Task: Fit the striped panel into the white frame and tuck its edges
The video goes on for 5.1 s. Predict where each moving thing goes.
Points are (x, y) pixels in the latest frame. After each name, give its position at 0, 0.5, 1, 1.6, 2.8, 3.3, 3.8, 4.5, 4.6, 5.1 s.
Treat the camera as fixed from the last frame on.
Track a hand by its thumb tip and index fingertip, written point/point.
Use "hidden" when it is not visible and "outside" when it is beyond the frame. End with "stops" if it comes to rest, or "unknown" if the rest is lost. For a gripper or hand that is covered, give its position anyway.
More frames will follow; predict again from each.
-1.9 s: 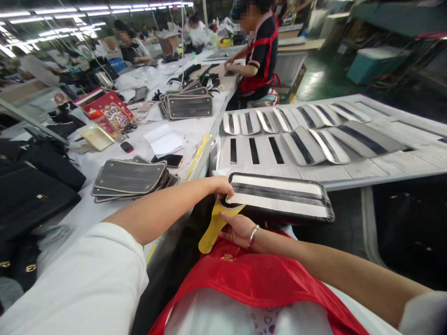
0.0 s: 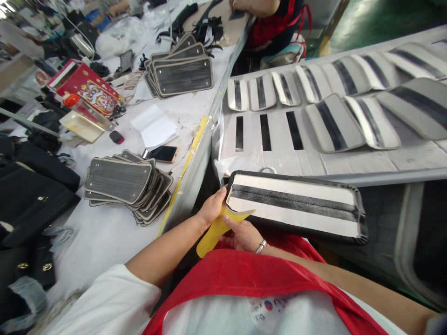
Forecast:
black bag with white-striped base: (295, 206) (297, 205) (305, 206) (293, 210) (276, 205) (277, 198) (282, 205) (282, 204) (286, 205) (296, 207)
yellow forked plastic tool: (219, 229) (223, 229) (238, 232) (261, 236) (232, 155) (227, 165) (246, 160) (317, 153) (325, 153) (360, 157)
left hand: (226, 187)/(233, 185) (235, 188)/(231, 177) (252, 192)/(253, 173) (224, 183)/(230, 174) (225, 200)/(225, 184) (227, 203)/(229, 190) (230, 200)/(228, 184) (258, 192)/(260, 178) (260, 193)/(261, 178) (310, 205)/(309, 186)

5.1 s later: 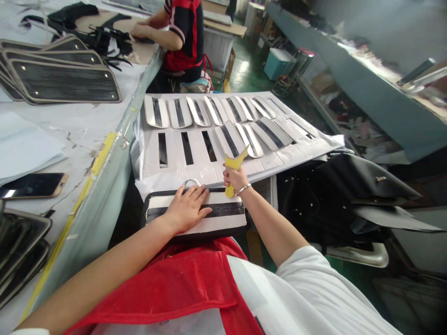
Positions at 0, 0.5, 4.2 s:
black bag with white-striped base: (203, 212) (196, 214) (238, 207)
yellow forked plastic tool: (234, 167) (266, 171) (232, 185)
left hand: (210, 208)/(211, 192) (220, 210)/(217, 193) unknown
right hand: (224, 168)/(225, 164) (259, 168)/(257, 164) (217, 205)/(206, 211)

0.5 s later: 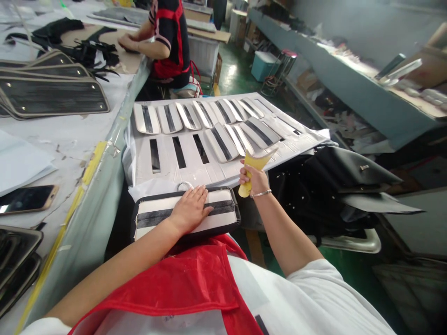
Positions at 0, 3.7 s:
black bag with white-striped base: (186, 213) (224, 202)
yellow forked plastic tool: (253, 167) (217, 182)
right hand: (245, 165)/(243, 161) (204, 202)/(194, 209)

